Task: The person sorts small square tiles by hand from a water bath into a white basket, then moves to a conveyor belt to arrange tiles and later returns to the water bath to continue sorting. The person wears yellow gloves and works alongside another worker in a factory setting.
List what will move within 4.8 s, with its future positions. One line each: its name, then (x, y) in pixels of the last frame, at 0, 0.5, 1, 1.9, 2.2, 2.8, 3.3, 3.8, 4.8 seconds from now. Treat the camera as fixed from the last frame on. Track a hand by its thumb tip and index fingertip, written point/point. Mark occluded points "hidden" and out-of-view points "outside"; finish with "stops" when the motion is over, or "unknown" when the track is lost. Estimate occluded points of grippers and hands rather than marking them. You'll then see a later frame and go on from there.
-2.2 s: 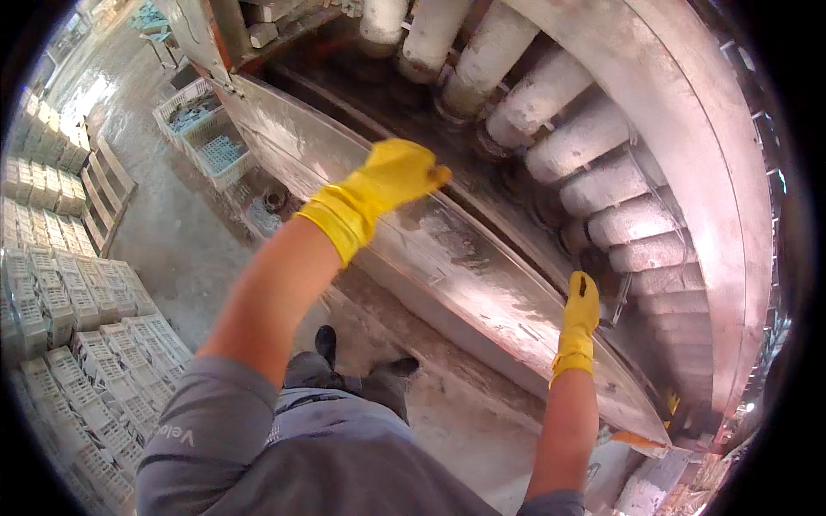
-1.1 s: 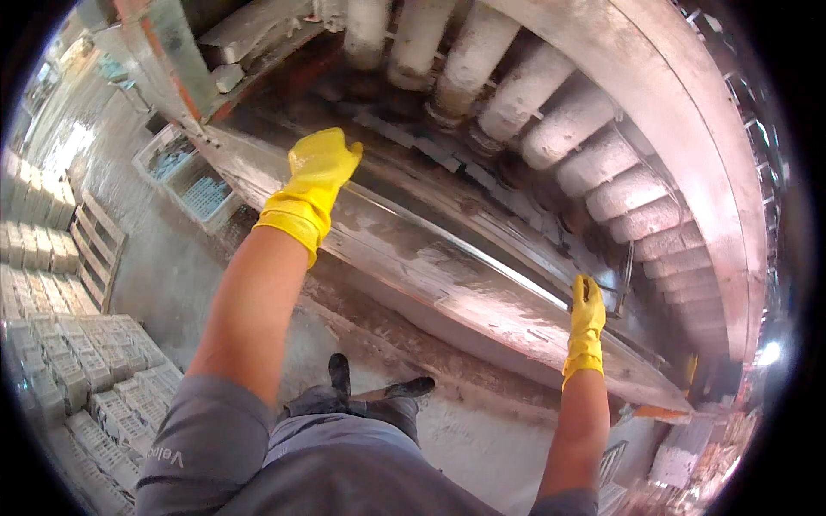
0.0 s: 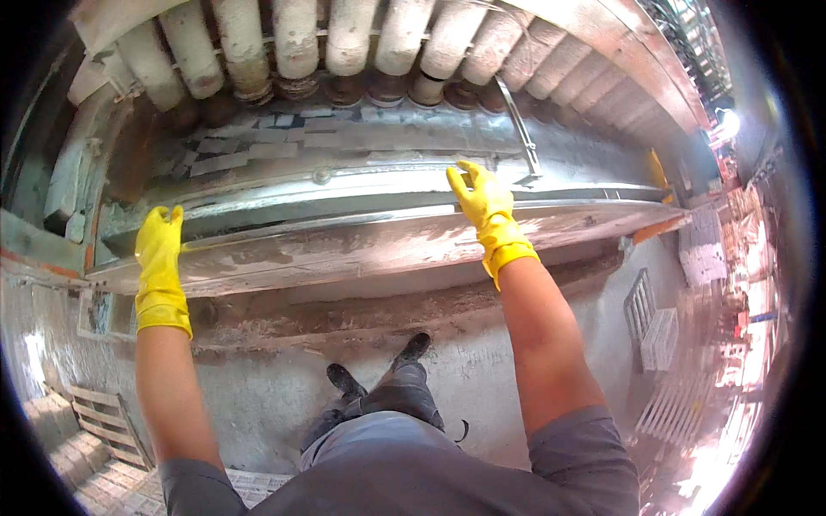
left hand: (177, 208)/(162, 212) (182, 208)/(169, 208) (413, 230)/(390, 185) (402, 222)/(382, 192) (417, 222)/(413, 182) (515, 217)/(526, 182) (517, 200)/(509, 157) (553, 190)/(565, 163) (639, 199)/(640, 185)
right hand: (449, 173)/(463, 163) (441, 173)/(456, 163) (435, 172)/(448, 169) (456, 335)/(463, 321) (463, 493)/(465, 491) (449, 475)/(451, 475) (539, 438)/(534, 439) (550, 425)/(544, 427) (602, 388)/(596, 394)

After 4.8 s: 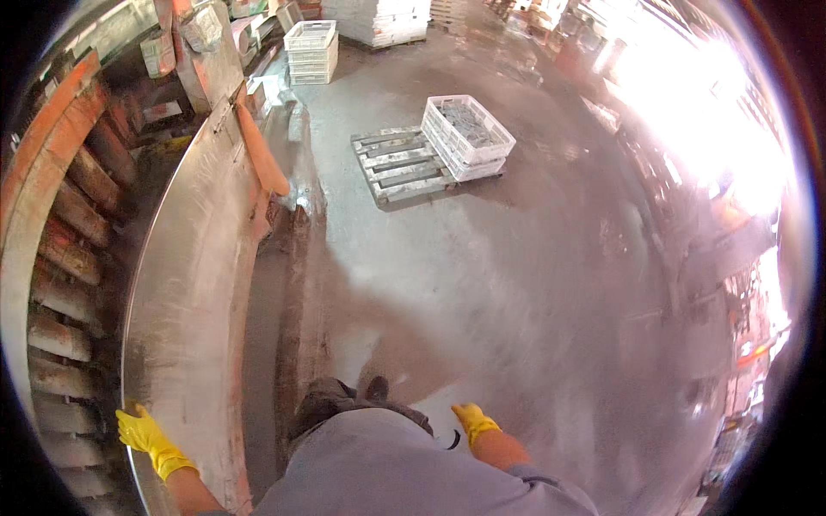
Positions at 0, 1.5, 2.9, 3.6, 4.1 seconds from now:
left hand: (136, 404)/(117, 407) (296, 176)/(287, 182) (177, 124)/(175, 136) (189, 128)/(180, 138) (186, 121)/(179, 134)
right hand: (450, 408)/(458, 408) (427, 142)/(427, 147) (347, 99)/(351, 102) (179, 78)/(176, 85) (112, 106)/(104, 107)

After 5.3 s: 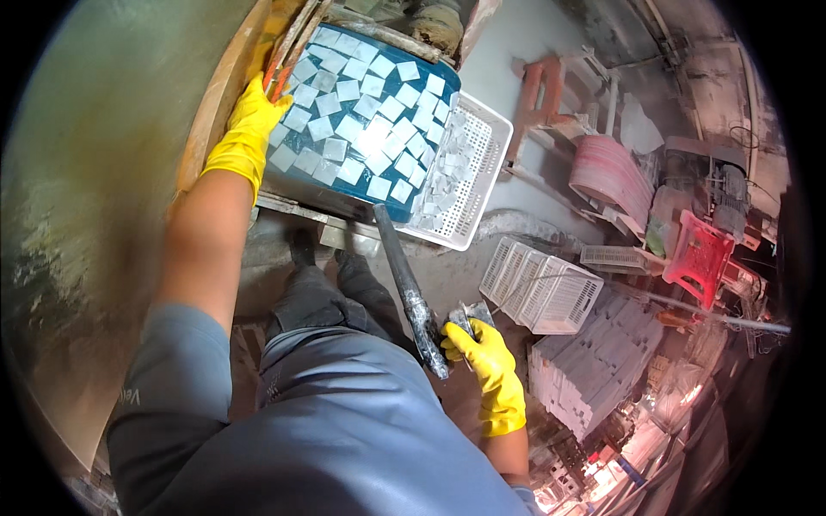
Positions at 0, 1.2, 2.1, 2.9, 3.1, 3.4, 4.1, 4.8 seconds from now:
black corded handheld air blower: (426, 322) (413, 318) (410, 319) (400, 312) (400, 310) (398, 309) (401, 318) (406, 317)
left hand: (290, 97)/(262, 76) (281, 108)/(252, 91) (280, 105)/(252, 93) (277, 107)/(247, 94) (277, 108)/(246, 94) (276, 107)/(246, 92) (281, 106)/(257, 96) (285, 104)/(260, 94)
right hand: (450, 328)/(449, 332) (430, 308)/(435, 318) (427, 315)/(432, 324) (420, 307)/(425, 317) (420, 306)/(425, 315) (420, 306)/(425, 315) (418, 309)/(422, 319) (422, 310)/(430, 319)

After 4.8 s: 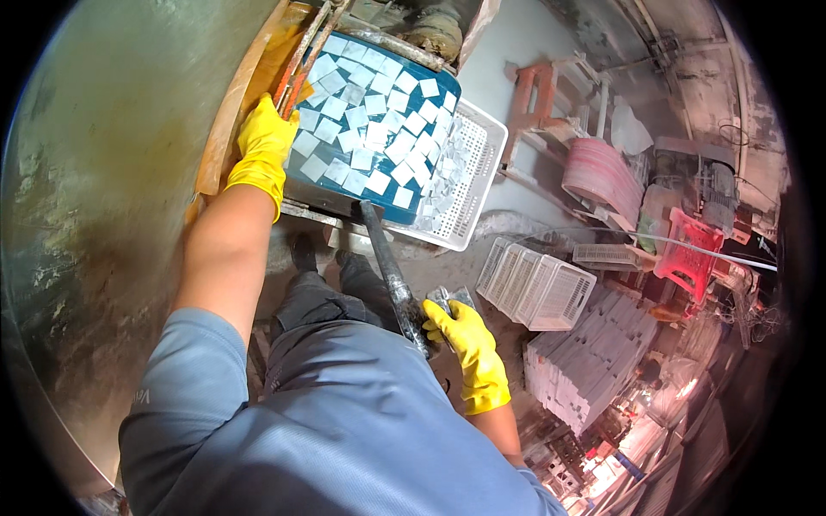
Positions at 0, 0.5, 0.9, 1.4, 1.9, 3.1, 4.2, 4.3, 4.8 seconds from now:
black corded handheld air blower: (410, 312) (412, 311) (413, 310) (410, 308) (403, 305) (405, 308) (429, 237) (437, 229) outside
left hand: (295, 112)/(270, 102) (297, 112)/(270, 99) (301, 109)/(274, 96) (303, 110)/(279, 99) (302, 109)/(278, 98) (272, 115)/(252, 98) (262, 124)/(239, 103) (263, 126)/(239, 104) (271, 128)/(241, 108)
right hand: (426, 305)/(432, 314) (431, 305)/(433, 313) (433, 304)/(437, 312) (434, 302)/(438, 311) (429, 301)/(433, 308) (420, 305)/(420, 320) (442, 231)/(440, 242) (443, 233)/(446, 235) outside

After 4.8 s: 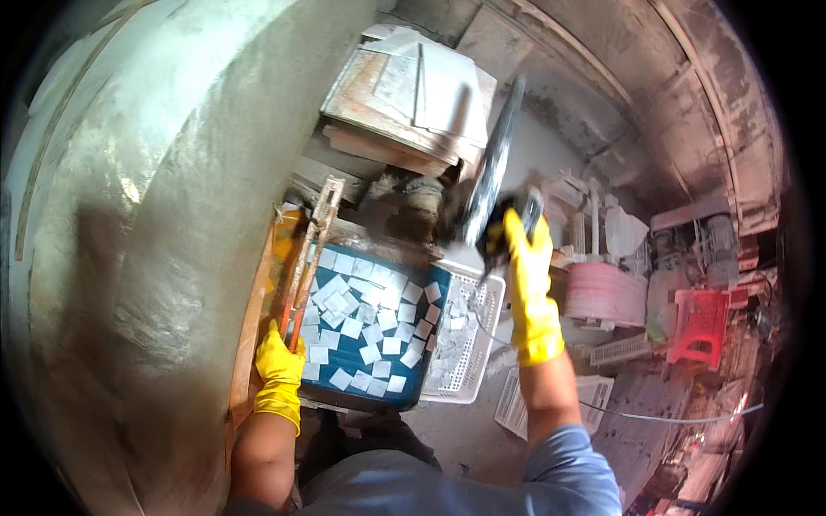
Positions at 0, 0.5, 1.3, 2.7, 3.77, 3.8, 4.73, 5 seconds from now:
black corded handheld air blower: (489, 206) (386, 48) hidden (382, 56) (382, 56) (382, 56) hidden hidden
right hand: (505, 218)/(504, 211) (423, 50)/(419, 52) (393, 377)/(418, 374) (403, 369)/(423, 372) (424, 413)/(427, 410) (422, 418)/(425, 414) (165, 466)/(149, 447) (101, 408)/(85, 386)

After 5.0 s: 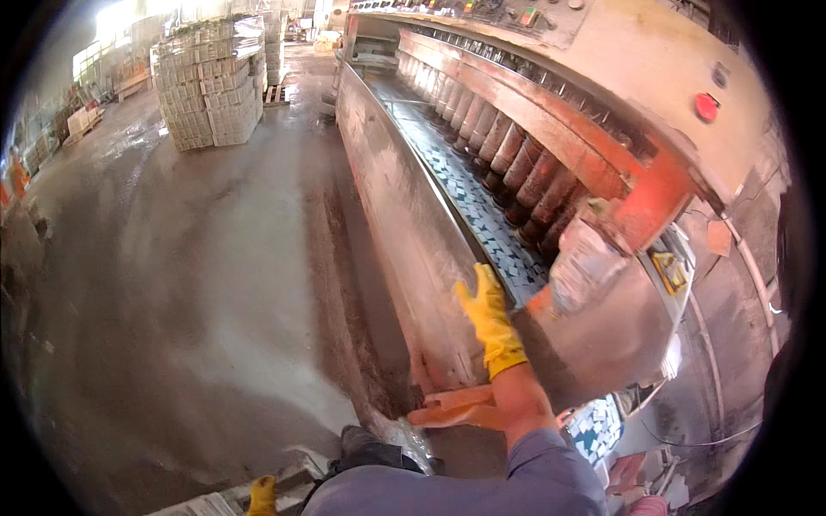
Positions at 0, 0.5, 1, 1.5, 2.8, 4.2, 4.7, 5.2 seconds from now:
left hand: (272, 477)/(268, 476) (257, 428)/(252, 431) (244, 325)/(239, 329) (229, 260)/(224, 267) (236, 151)/(232, 155) (362, 66)/(367, 64) (374, 96)/(383, 95) (366, 98)/(376, 99)
right hand: (458, 286)/(477, 264) (442, 251)/(471, 229) (435, 194)/(452, 195) (465, 202)/(471, 213) (374, 100)/(390, 92) (354, 85)/(362, 87) stops

